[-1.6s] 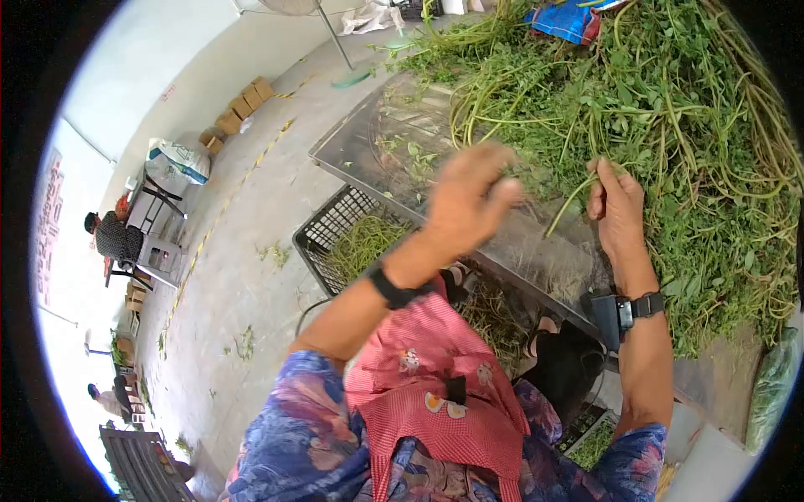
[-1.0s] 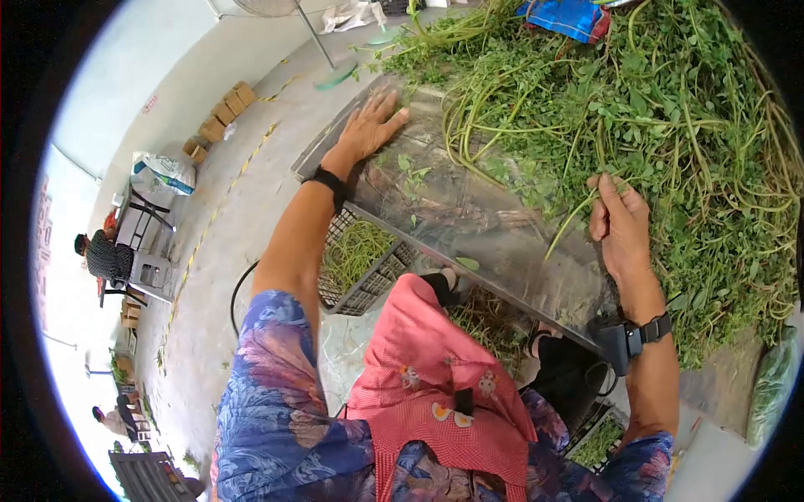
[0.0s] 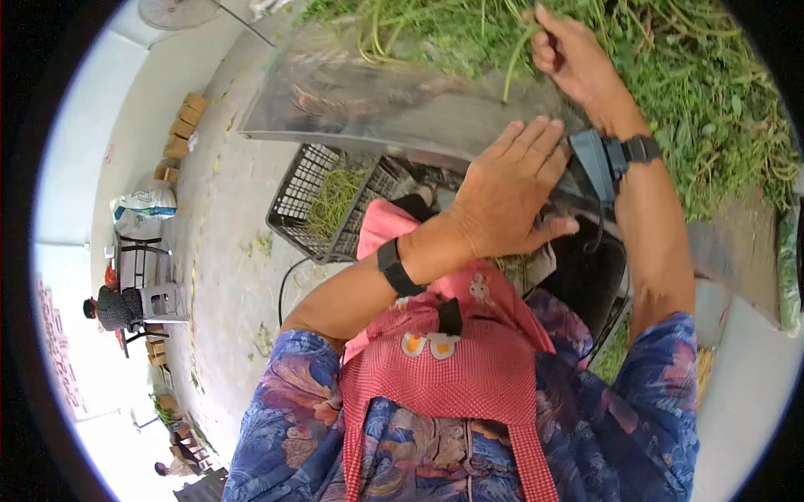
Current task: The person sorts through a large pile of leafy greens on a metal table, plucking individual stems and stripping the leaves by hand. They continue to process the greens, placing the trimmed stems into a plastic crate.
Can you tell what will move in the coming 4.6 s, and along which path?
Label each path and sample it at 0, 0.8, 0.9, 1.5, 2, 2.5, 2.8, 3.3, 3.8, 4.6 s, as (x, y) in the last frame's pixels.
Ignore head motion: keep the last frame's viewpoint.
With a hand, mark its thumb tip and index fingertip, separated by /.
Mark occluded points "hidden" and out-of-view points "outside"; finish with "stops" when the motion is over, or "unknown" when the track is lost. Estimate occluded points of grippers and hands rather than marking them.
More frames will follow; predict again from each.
green purslane stems: (518, 53) (502, 98) (504, 95) (506, 84) (479, 79) (464, 67) (464, 66) (476, 69) (462, 71) (466, 68)
left hand: (571, 223)/(563, 140) (530, 256)/(560, 238) (506, 275)/(524, 258) (446, 206)/(446, 201) (484, 87)/(489, 87) (467, 69)/(481, 79) (467, 63)/(482, 74) (481, 76)/(491, 89) (463, 69)/(478, 77) (470, 73)/(484, 84)
right hand: (544, 7)/(525, 17) (525, 17)/(515, 30) (526, 17)/(517, 31) (516, 31)/(511, 42) (484, 51)/(472, 59) (499, 18)/(482, 43) (517, 3)/(514, 32) (480, 37)/(488, 58) (500, 17)/(483, 28) (473, 51)/(471, 55)

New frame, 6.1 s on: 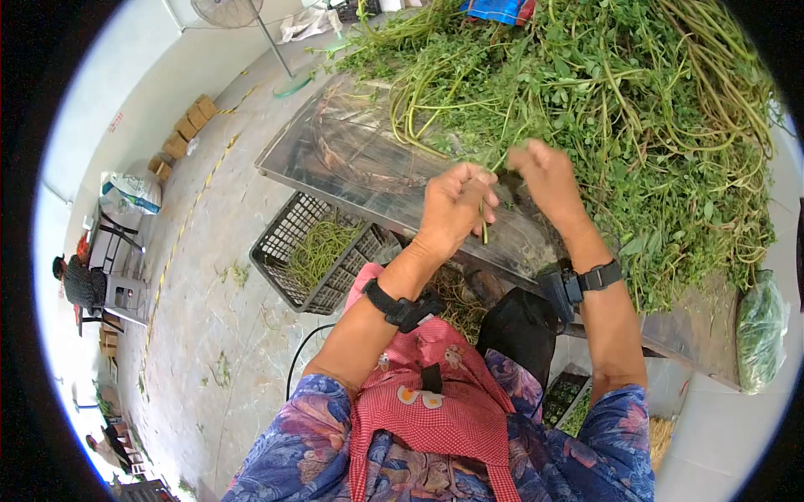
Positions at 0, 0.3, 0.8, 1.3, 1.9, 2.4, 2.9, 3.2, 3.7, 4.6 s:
green purslane stems: (486, 179) (486, 178) (486, 178) (484, 177) (486, 180) (490, 181) (494, 181) (491, 180) (503, 172) (479, 163)
right hand: (510, 150)/(516, 165) (537, 132)/(524, 150) (527, 151)/(514, 137) (522, 159)/(519, 151) (543, 141)/(531, 130) (569, 121)/(558, 123) (530, 153)/(522, 131) (530, 157)/(527, 144) (538, 142)/(538, 139) (501, 159)/(487, 156)

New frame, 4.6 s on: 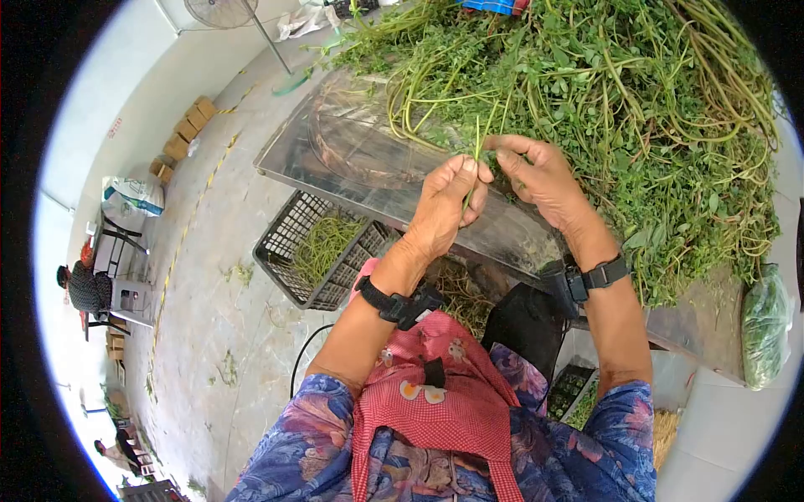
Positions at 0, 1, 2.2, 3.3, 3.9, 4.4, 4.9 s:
green purslane stems: (476, 157) (354, 117) (411, 105) (463, 129) (480, 149) (446, 128) (432, 131)
left hand: (472, 160)/(487, 180) (366, 113)/(381, 135) (418, 108)/(434, 120) (473, 141)/(484, 130) (487, 163)/(493, 154) (448, 138)/(467, 168) (441, 137)/(463, 157)
right hand: (499, 152)/(485, 149) (522, 133)/(518, 147) (503, 146)/(496, 155) (489, 157)/(487, 145) (503, 159)/(513, 165) (502, 165)/(491, 169) (490, 175)/(493, 178)

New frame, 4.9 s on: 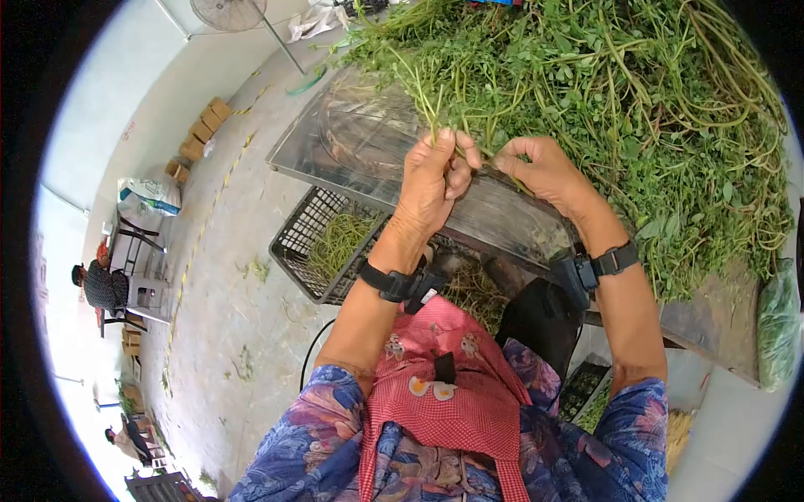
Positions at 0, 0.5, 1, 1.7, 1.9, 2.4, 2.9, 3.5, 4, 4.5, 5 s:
green purslane stems: (433, 120) (463, 138) (468, 136) (481, 142) (474, 132) (457, 126) (474, 135) (479, 140) (483, 142) (453, 130) (450, 129)
left hand: (443, 126)/(466, 145) (468, 149)/(488, 166) (481, 148)/(495, 169) (489, 148)/(505, 173) (495, 144)/(510, 161) (478, 132)/(500, 141) (496, 147)/(507, 148) (503, 153)/(511, 153) (506, 157)/(514, 155) (475, 139)/(493, 146) (468, 136)/(493, 150)
right hand: (495, 163)/(500, 167) (500, 140)/(498, 142) (508, 132)/(511, 150) (513, 135)/(510, 143) (516, 130)/(517, 135) (543, 107)/(536, 110) (515, 126)/(516, 125) (569, 100)/(555, 105) (551, 100)/(547, 110) (525, 131)/(519, 112) (501, 133)/(499, 115)

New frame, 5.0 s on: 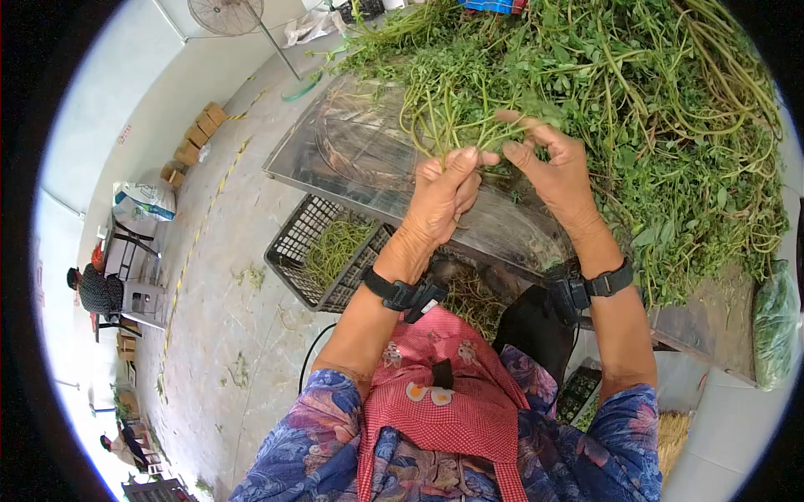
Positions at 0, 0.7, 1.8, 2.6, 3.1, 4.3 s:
left hand: (468, 147)/(492, 161) (479, 147)/(489, 158) (483, 156)/(491, 168) (492, 162)/(500, 171) (493, 162)/(503, 168) (481, 153)/(491, 164)
right hand: (501, 145)/(498, 126) (538, 125)/(537, 127) (513, 161)/(512, 159) (515, 152)/(515, 164) (538, 126)/(531, 112) (518, 158)/(518, 150)

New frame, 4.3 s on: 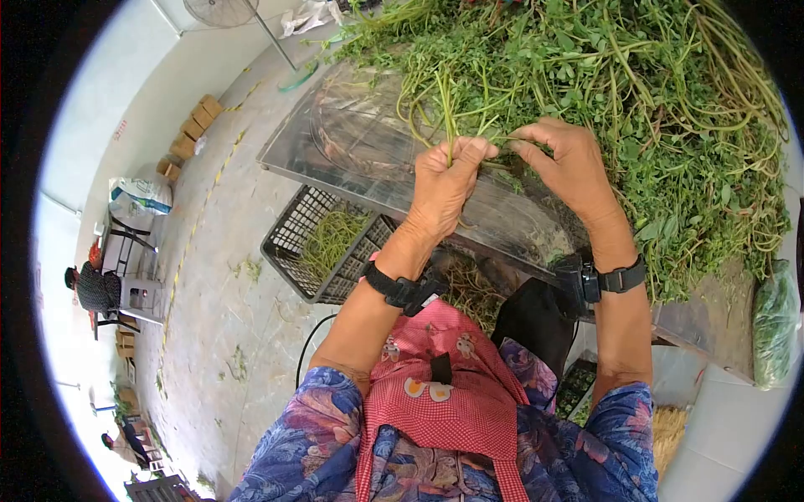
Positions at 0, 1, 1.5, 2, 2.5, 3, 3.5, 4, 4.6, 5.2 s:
green purslane stems: (451, 136) (365, 146) (363, 135) (377, 137) (387, 137) (391, 135) (388, 127) (385, 127) (405, 148) (415, 164)
thick branching purslane stem: (496, 169) (496, 169) (458, 155) (456, 157) (434, 162) (434, 172) (436, 173) (435, 174) (445, 189) (445, 216)
left hand: (482, 142)/(493, 153) (366, 119)/(384, 129) (373, 125)/(397, 134) (388, 130)/(414, 138) (401, 132)/(425, 136) (412, 134)/(432, 132) (413, 126)/(434, 126) (412, 123)/(431, 124) (433, 146)/(445, 145) (448, 166)/(461, 165)
right hand: (520, 148)/(520, 140) (552, 108)/(543, 122) (502, 174)/(511, 167) (503, 174)/(509, 164) (477, 189)/(480, 184) (484, 163)/(484, 146) (489, 152)/(498, 148) (509, 145)/(516, 142) (490, 159)/(488, 149) (505, 137)/(500, 128)

